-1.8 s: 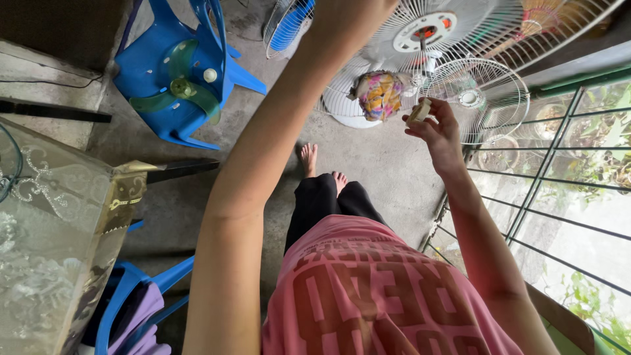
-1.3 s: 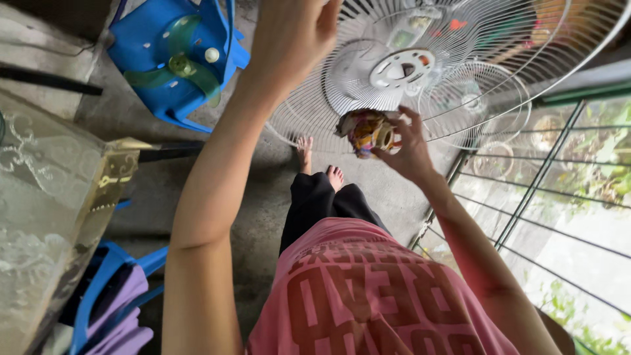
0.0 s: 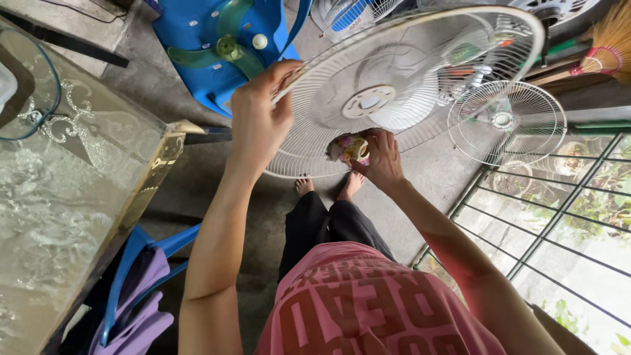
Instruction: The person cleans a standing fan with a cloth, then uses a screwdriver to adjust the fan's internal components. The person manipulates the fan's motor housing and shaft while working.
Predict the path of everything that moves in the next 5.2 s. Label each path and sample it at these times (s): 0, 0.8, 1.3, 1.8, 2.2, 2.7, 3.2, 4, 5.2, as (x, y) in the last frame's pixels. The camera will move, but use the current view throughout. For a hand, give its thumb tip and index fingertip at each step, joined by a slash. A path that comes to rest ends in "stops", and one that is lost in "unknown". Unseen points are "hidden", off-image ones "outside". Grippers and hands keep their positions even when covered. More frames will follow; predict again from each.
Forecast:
white wire rear fan grille with open hub: (373, 101) (317, 141) (301, 151) (283, 155) (294, 151) (342, 158) (415, 184) (461, 178) (486, 177)
multicolored cleaning cloth: (346, 149) (279, 159) (277, 162) (262, 166) (267, 157) (316, 159) (411, 192) (512, 209) (507, 184)
white plastic grille lock nut: (361, 150) (277, 153) (238, 60) (226, 74) (226, 100) stops
left hand: (287, 88)/(295, 63) (260, 167)/(260, 160) (255, 189)/(254, 185) (249, 200)/(245, 195) (255, 193)/(250, 185) (296, 184)/(295, 172) (372, 178)/(370, 175) (478, 180)/(496, 175) (454, 177)/(457, 163)
right hand: (352, 164)/(363, 136) (288, 174)/(284, 146) (247, 80)/(246, 56) (231, 86)/(227, 67) (275, 163)/(271, 137) (326, 174)/(332, 152) (417, 205)/(417, 192) (505, 224)/(510, 208) (497, 197)/(496, 183)

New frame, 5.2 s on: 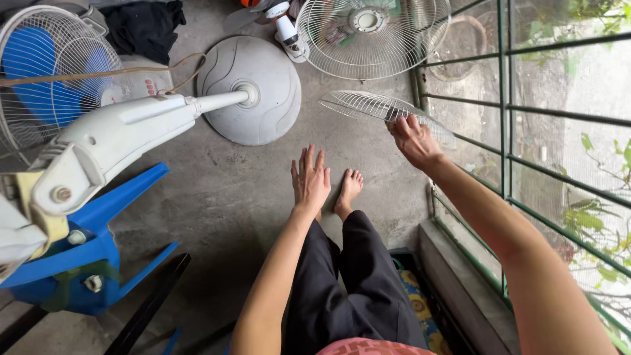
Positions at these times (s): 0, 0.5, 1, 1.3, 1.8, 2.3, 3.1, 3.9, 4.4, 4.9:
white wire rear fan grille with open hub: (385, 113) (377, 71) (386, 55) (384, 65) (395, 73) (450, 124) (435, 148) stops
multicolored cleaning cloth: (396, 119) (395, 56) (411, 29) (410, 40) (429, 60) (473, 141) (420, 195) (10, 215) (22, 263) (97, 184)
beige fan power cord: (108, 73) (108, 73) (108, 73) (108, 73) (108, 73) (108, 73) (108, 73) (108, 73) outside (230, 123)
left hand: (327, 169)/(320, 151) (324, 161)/(315, 144) (321, 157)/(310, 140) (321, 155)/(309, 138) (330, 159)/(321, 141) (361, 186)/(354, 164) (348, 222)/(345, 203) (2, 156)/outside outside outside
right hand: (404, 135)/(392, 121) (407, 67)/(392, 59) (421, 32)/(419, 23) (422, 40)/(420, 29) (440, 69)/(444, 50) (480, 158)/(490, 134) (455, 205)/(436, 192) (71, 235)/outside (10, 277)/outside (37, 113)/outside

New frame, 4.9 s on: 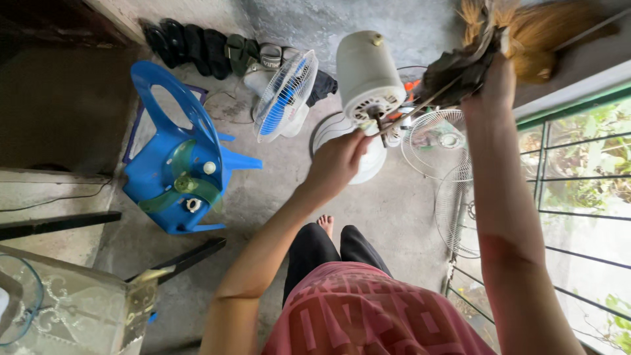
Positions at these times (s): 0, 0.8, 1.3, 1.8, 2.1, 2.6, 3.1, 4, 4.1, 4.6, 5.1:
multicolored cleaning cloth: (461, 73) (400, 181) (533, 95) (419, 174) (378, 195) (415, 161) (355, 228) (385, 206) (419, 193) (376, 188) (381, 205)
beige fan power cord: (414, 110) (433, 90) (420, 161) (371, 146) (378, 191) (379, 158) (362, 163) (361, 170) (354, 161) (361, 189) (355, 180)
left hand: (369, 139)/(367, 137) (472, 62)/(464, 76) (390, 229)/(384, 229) (372, 208)/(376, 212) (378, 223)/(371, 210) (377, 226)/(364, 194) (370, 219)/(356, 194) (358, 209)/(350, 197) (355, 208)/(345, 186) (369, 236)/(363, 229) (369, 228)/(362, 226)
right hand: (489, 42)/(476, 36) (411, 174)/(403, 168) (580, 50)/(554, 69) (443, 147)/(420, 145) (383, 178)/(370, 178) (428, 142)/(416, 139) (381, 241)/(356, 217) (394, 205)/(381, 186) (423, 190)/(414, 177) (386, 169)/(380, 164) (381, 188)/(369, 187)

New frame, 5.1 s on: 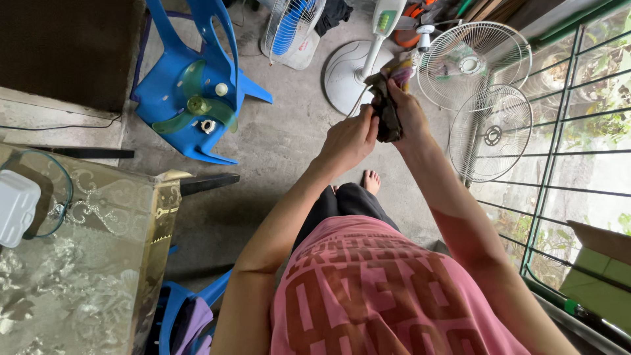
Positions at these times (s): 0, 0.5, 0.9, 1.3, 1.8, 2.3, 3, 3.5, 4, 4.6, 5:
multicolored cleaning cloth: (389, 101) (387, 93) (445, 61) (429, 54) (458, 53) (371, 95) (380, 112) (437, 69) (386, 95) (413, 77) (415, 77)
beige fan power cord: (363, 97) (367, 106) (397, 114) (391, 98) (403, 110) (351, 65) (337, 73) (356, 116) (362, 124) (380, 123) (371, 121)
left hand: (375, 118)/(368, 119) (372, 110)/(366, 109) (359, 151)/(359, 153) (355, 125)/(357, 135) (365, 142)/(363, 154) (359, 88)/(364, 69) (335, 71)/(344, 82) (300, 146)/(302, 155) (364, 123)/(368, 132) (361, 139)/(359, 148) (337, 146)/(335, 158)
right hand: (390, 80)/(377, 82) (407, 70)/(387, 69) (453, 34)/(445, 34) (446, 25)/(429, 23) (476, 21)/(459, 27) (385, 90)/(370, 87) (399, 90)/(371, 92) (455, 47)/(440, 46) (399, 69)/(389, 73) (435, 56)/(417, 61) (429, 52)/(417, 56)

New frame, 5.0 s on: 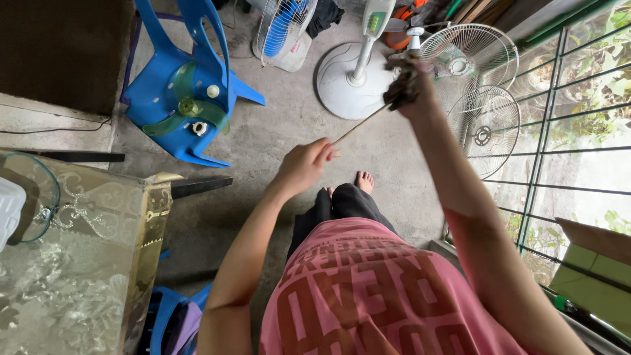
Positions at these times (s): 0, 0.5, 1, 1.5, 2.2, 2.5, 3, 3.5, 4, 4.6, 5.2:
multicolored cleaning cloth: (403, 82) (387, 90) (435, 71) (437, 59) (438, 35) (413, 6) (399, 15) outside outside (394, 33) (395, 37)
beige fan power cord: (360, 124) (370, 112) (367, 105) (388, 94) (384, 86) (366, 19) stops
left hand: (327, 149)/(325, 161) (369, 122)/(367, 127) (317, 125)/(314, 141) (358, 112)/(358, 122) (361, 98)/(354, 94) (354, 32)/outside outside outside outside outside outside
right hand: (416, 57)/(405, 61) (411, 64)/(395, 66) (452, 45)/(442, 47) (450, 37)/(440, 42) (432, 22)/(440, 24) (401, 18)/outside (392, 23)/(386, 15) (399, 15)/(383, 11) (407, 13)/(397, 0) (390, 16)/(379, 10) (388, 23)/(380, 11)

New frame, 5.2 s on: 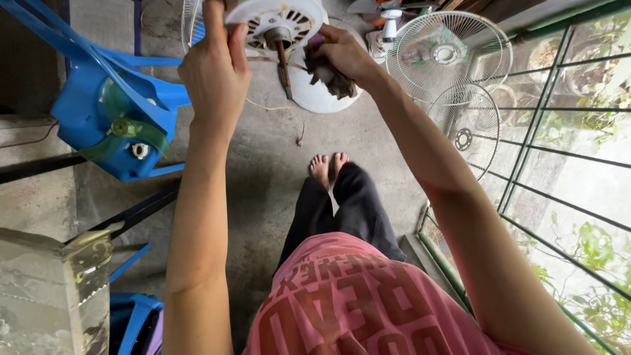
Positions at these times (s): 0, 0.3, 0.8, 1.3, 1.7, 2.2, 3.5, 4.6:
multicolored cleaning cloth: (329, 69) (323, 37) (334, 61) (315, 75) (319, 67) (335, 39) (334, 28) (289, 9)
left hand: (242, 26)/outside (235, 28)/(212, 2) (227, 41)/(223, 47) (234, 52)/(233, 56) (237, 49)/(237, 53) (240, 36)/(239, 41) (242, 46)/(223, 27) (232, 42)/(208, 21)
right hand: (320, 52)/(308, 38) (334, 47)/(309, 36) (328, 46)/(313, 26) (319, 61)/(309, 31) (323, 52)/(317, 22) (331, 50)/(320, 19) (335, 36)/(328, 25) (327, 42)/(296, 23)

